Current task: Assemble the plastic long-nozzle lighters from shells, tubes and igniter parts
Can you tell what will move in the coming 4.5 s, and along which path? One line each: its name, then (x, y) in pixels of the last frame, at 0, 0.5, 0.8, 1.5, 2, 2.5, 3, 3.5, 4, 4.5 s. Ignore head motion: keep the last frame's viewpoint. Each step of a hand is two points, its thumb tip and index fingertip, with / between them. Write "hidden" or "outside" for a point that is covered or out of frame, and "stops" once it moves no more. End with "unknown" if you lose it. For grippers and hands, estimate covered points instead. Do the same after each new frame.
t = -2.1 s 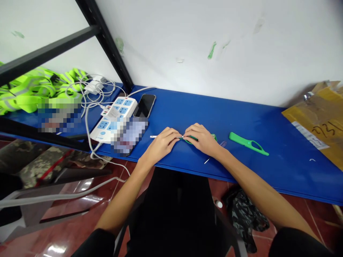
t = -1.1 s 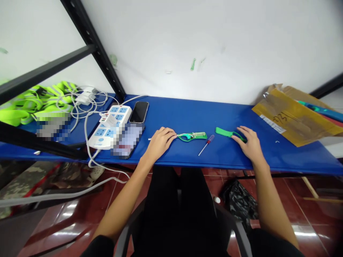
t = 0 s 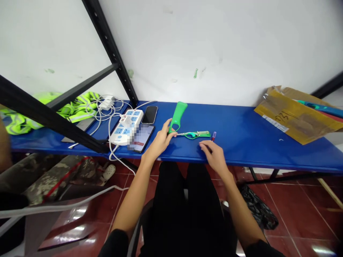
green plastic lighter shell cover: (177, 117) (194, 125) (195, 130) (198, 134) (196, 134) (195, 135) (196, 136) (197, 139) (198, 138) (196, 153)
green lighter body with long metal nozzle: (189, 134) (189, 134) (189, 134) (188, 135) (189, 135) (188, 135) (189, 135) (189, 137) (190, 129) (188, 143)
small screwdriver with red translucent handle: (213, 138) (216, 135) (229, 141) (222, 140) stops
left hand: (175, 132)/(174, 122) (183, 132)/(185, 126) (183, 135)/(185, 129) (184, 134)/(185, 132) (183, 134)/(185, 133) (183, 133)/(184, 132) (183, 134)/(184, 134) (183, 135)/(186, 134) (172, 135)/(168, 123) (188, 139)/(192, 141)
right hand: (200, 143)/(197, 144) (206, 134)/(206, 120) (202, 132)/(199, 123) (205, 135)/(201, 128) (204, 135)/(199, 130) (203, 135)/(198, 131) (204, 135)/(199, 132) (202, 142)/(199, 135) (195, 142)/(196, 141) (192, 155)/(192, 157)

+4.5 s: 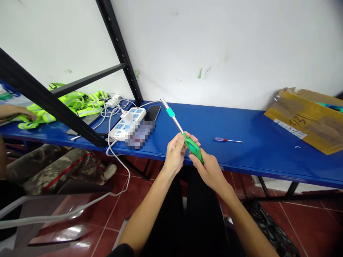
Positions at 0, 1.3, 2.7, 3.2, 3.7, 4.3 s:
green plastic lighter shell cover: (193, 148) (197, 179) (201, 187) (193, 175) (191, 166) (193, 167)
green lighter body with long metal nozzle: (186, 139) (195, 169) (195, 167) (187, 162) (187, 159) (188, 158)
left hand: (186, 133)/(191, 137) (194, 150)/(199, 154) (199, 173)/(200, 153) (195, 168)/(189, 157) (193, 165)/(190, 153) (191, 163)/(193, 149)
right hand: (191, 153)/(191, 157) (191, 174)/(189, 185) (201, 167)/(186, 171) (193, 172)/(187, 167) (193, 172)/(188, 165) (192, 170)/(188, 157)

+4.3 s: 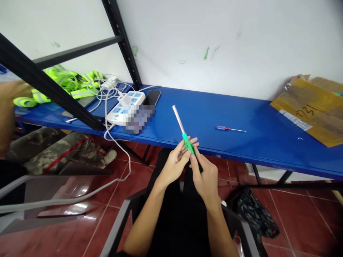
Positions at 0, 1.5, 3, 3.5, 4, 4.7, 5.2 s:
green plastic lighter shell cover: (193, 153) (201, 103) (198, 114) (200, 106) stops
green lighter body with long metal nozzle: (188, 144) (196, 97) (191, 114) stops
left hand: (192, 149)/(194, 136) (200, 94)/(201, 101) (188, 115)/(186, 114) (188, 116)/(189, 112) (194, 120)/(192, 115) stops
right hand: (192, 157)/(189, 144) (201, 97)/(199, 110) (193, 116)/(196, 115) (197, 108)/(199, 109) stops

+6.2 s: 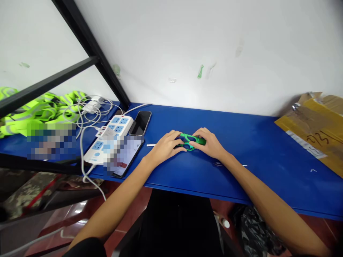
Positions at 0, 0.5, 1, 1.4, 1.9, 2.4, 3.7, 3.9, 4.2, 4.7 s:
green plastic lighter shell cover: (193, 139) (190, 142) (190, 141) (189, 142) (192, 139) (195, 138) (189, 140) (188, 140) (186, 143) (208, 126)
left hand: (187, 150)/(185, 145) (181, 146)/(182, 143) (176, 141)/(177, 141) (176, 141)/(176, 142) (176, 142)/(176, 139) (171, 143)/(173, 140) (175, 144)/(178, 142) stops
right hand: (189, 142)/(193, 140) (186, 148)/(189, 144) (186, 148)/(188, 142) (185, 149)/(186, 143) (187, 145)/(189, 138) (187, 149)/(191, 137) (184, 150)/(182, 150) (185, 150)/(184, 152) (186, 151)/(188, 156) (200, 132)/(204, 123)

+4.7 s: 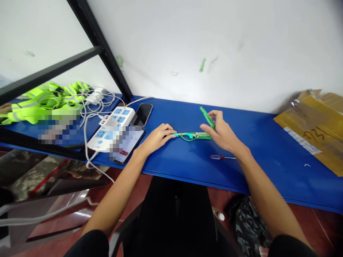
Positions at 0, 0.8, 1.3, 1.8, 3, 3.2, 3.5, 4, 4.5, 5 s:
green plastic lighter shell cover: (208, 119) (190, 134) (184, 141) (185, 141) (204, 121) (203, 120) (203, 126) (192, 135) stops
green lighter body with long metal nozzle: (186, 136) (184, 137) (181, 136) (178, 135) (185, 137) stops
left hand: (176, 136)/(179, 134) (176, 136)/(177, 134) (174, 135)/(177, 135) (170, 134)/(170, 134) (174, 126)/(173, 123) (175, 125)/(174, 124) (175, 131)/(176, 129) (181, 128)/(180, 133) (179, 137)/(179, 135) (180, 134)/(180, 134)
right hand: (200, 124)/(204, 116) (187, 141)/(187, 133) (181, 148)/(177, 136) (182, 149)/(178, 136) (205, 129)/(199, 114) (207, 129)/(201, 113) (200, 133)/(199, 123) (193, 140)/(188, 133) stops

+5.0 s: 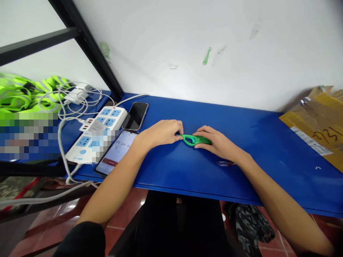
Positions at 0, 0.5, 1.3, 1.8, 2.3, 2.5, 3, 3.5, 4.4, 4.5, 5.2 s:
green plastic lighter shell cover: (197, 141) (198, 142) (193, 135) (204, 116) (196, 129) (199, 142) (204, 129) (193, 138) (199, 130) (199, 131) (203, 133)
green lighter body with long metal nozzle: (188, 141) (189, 141) (186, 133) (197, 109) (188, 119) (192, 126) (191, 117) (185, 124) (191, 122) (192, 122) (197, 121)
left hand: (182, 138)/(181, 138) (182, 138)/(182, 138) (183, 129)/(182, 130) (200, 120)/(196, 129) (194, 113)/(199, 119) (201, 119)/(206, 125) (201, 119)/(202, 116) (193, 103)/(189, 122) (186, 100)/(192, 107) (191, 104)/(196, 113) (199, 114)/(203, 125)
right hand: (195, 146)/(190, 138) (194, 149)/(191, 140) (194, 138)/(193, 130) (207, 126)/(205, 120) (191, 134)/(191, 125) (196, 136)/(192, 146) (200, 136)/(201, 134) (192, 140)/(191, 148) (192, 136)/(195, 141) (193, 135)/(195, 141) (200, 128)/(201, 141)

